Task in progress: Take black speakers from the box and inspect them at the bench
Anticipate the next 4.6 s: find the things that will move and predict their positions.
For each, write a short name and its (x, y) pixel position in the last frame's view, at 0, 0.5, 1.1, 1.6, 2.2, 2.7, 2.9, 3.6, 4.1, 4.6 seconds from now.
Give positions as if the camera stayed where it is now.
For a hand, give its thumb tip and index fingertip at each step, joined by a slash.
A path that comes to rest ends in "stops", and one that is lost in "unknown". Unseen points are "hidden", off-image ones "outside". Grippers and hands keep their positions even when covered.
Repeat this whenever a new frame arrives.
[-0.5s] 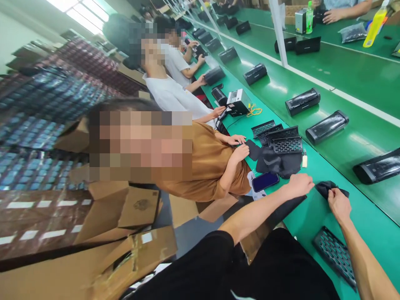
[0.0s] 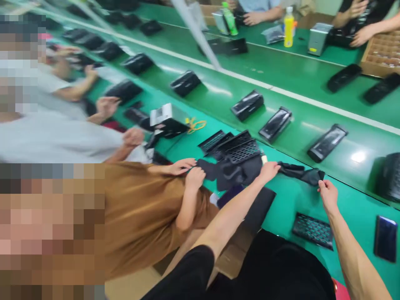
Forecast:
black perforated speaker grille: (313, 230) (313, 230) (313, 230) (315, 232) (321, 233) (328, 235) (328, 234) (329, 231) (331, 229) (333, 229)
black fabric liner: (320, 193) (354, 214) (321, 247) (315, 235) (320, 235) (327, 236) (327, 236) (328, 233) (330, 230) (332, 230)
black fabric liner: (291, 170) (281, 164) (283, 168) stops
left hand: (281, 169)/(277, 166) (298, 168)/(289, 161) (319, 246)/(313, 241) (302, 222)/(300, 208) (309, 219)/(302, 211) (312, 220)/(305, 211) (311, 219)/(305, 210) (311, 215)/(307, 208) (313, 230)/(311, 205) (311, 229)/(310, 203)

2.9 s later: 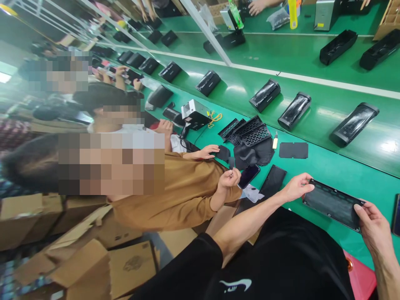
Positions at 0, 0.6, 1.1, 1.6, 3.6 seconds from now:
black perforated speaker grille: (334, 204) (335, 202) (337, 199) (337, 197) (300, 156)
black fabric liner: (333, 206) (333, 203) (336, 200) (336, 198) (299, 156)
black speaker housing: (354, 125) (354, 125) (354, 125) (354, 125) (350, 115)
left hand: (316, 189)/(312, 183) (316, 186)/(314, 182) (317, 198)/(318, 179) (315, 196)/(317, 177) (286, 140)/(310, 145)

